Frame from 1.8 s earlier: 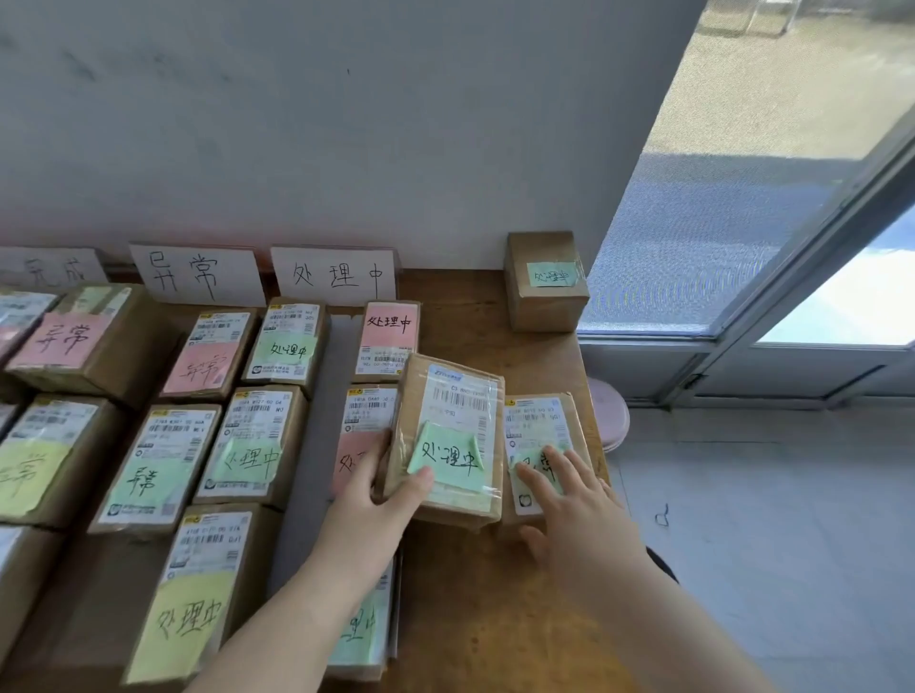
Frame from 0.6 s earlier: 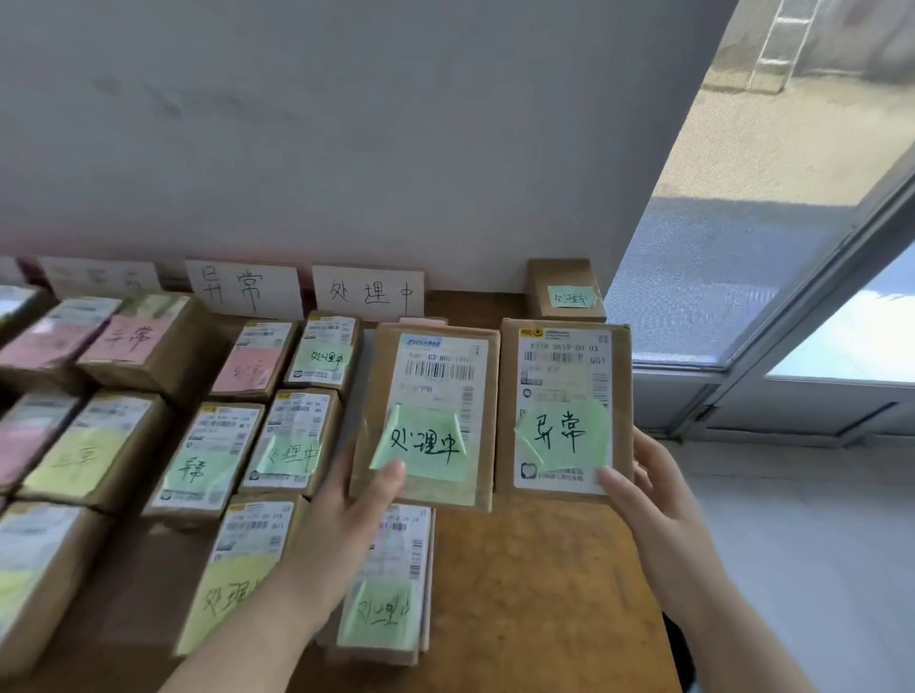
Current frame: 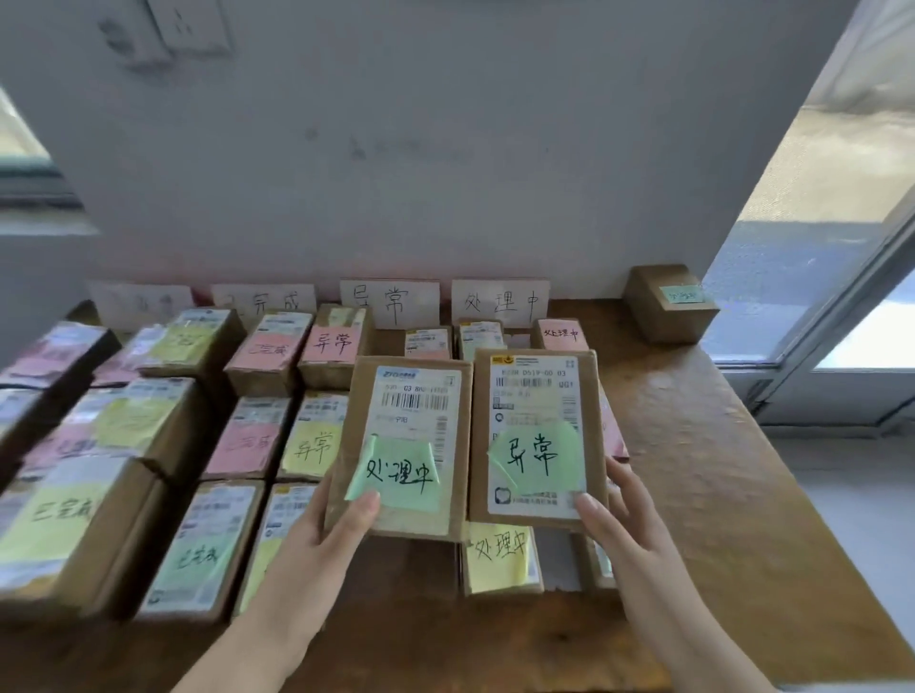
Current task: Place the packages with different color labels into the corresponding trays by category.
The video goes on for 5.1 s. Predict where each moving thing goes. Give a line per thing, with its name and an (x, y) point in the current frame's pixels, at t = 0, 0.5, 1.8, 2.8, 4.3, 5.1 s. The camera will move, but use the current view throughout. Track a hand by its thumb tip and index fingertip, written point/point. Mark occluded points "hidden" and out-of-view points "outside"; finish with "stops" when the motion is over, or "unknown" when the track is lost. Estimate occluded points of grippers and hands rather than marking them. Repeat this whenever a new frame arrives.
taped cardboard box with shipping label and green 处理中 note: (403, 446) (452, 490) (513, 507) (566, 504) (517, 501) (517, 501)
cardboard box with shipping label and green 异常 note: (536, 437) (583, 490) (700, 442) (676, 462) (523, 396) (340, 542)
left hand: (380, 496)/(369, 448) (423, 510)/(413, 484) (519, 518)/(490, 502) (585, 501)/(526, 460) (476, 486)/(452, 400) (306, 629)/(294, 510)
right hand: (569, 501)/(577, 451) (630, 543)/(628, 501) (766, 469)/(744, 459) (737, 488)/(714, 480) (583, 436)/(576, 410) (370, 589)/(404, 543)

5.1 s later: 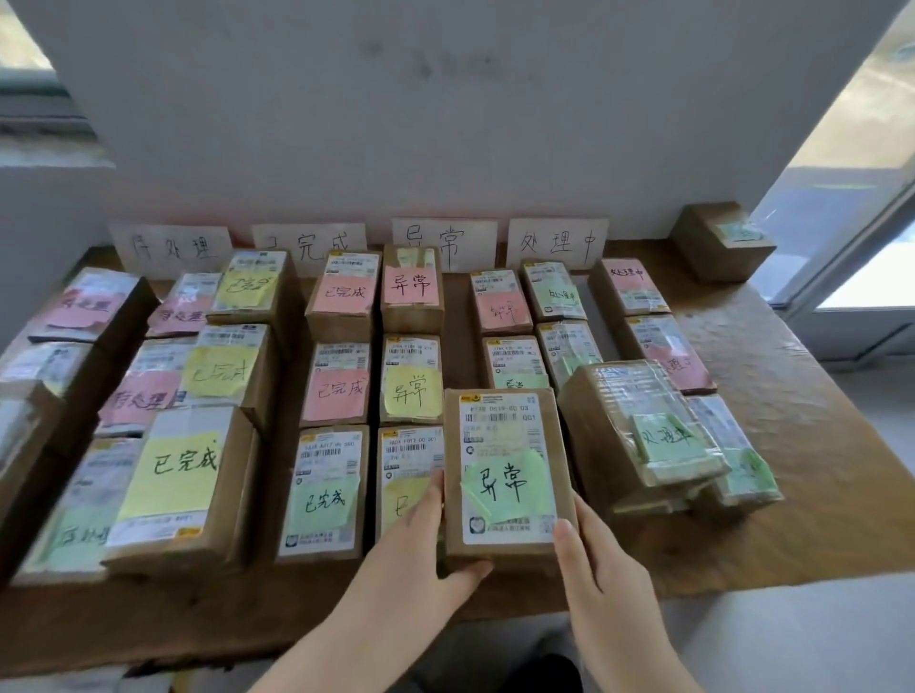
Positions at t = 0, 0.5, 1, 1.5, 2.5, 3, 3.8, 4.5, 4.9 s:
cardboard box with shipping label and green 异常 note: (505, 474) (524, 483) (526, 465) (527, 474) stops
plain cardboard box with green 处理中 note: (723, 242) (723, 242) (723, 242) (723, 242) (723, 242) (723, 242) (723, 242) (733, 280) (791, 318)
left hand: (498, 556)/(451, 447) (510, 550)/(473, 469) (516, 524)/(485, 445) (546, 498)/(526, 415) (913, 466)/(874, 417) (846, 354)/(820, 318) (768, 261)/(735, 237) (768, 288)/(729, 293) (828, 338)/(782, 327)
right hand: (558, 515)/(563, 473) (567, 516)/(585, 475) (539, 552)/(546, 481) (568, 509)/(574, 463) outside (898, 370)/(873, 342) (785, 244)/(772, 233) (790, 281)/(771, 284) (869, 340)/(847, 329)

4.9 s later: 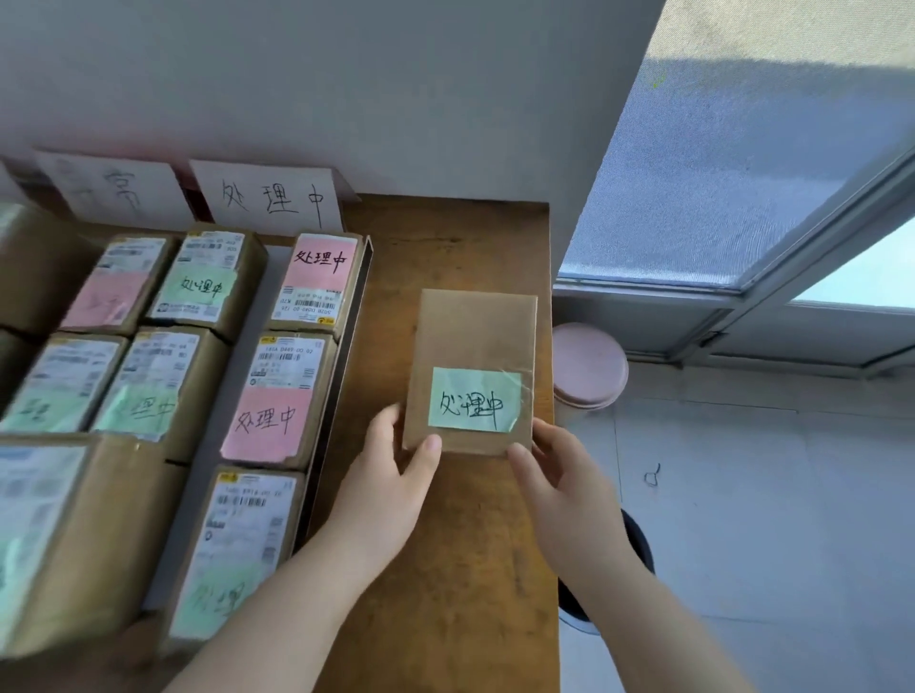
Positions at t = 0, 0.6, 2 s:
plain cardboard box with green 处理中 note: (472, 372) (191, 507) outside
left hand: (437, 431)/(415, 392) outside outside
right hand: (510, 443)/(519, 410) outside/(208, 683) outside

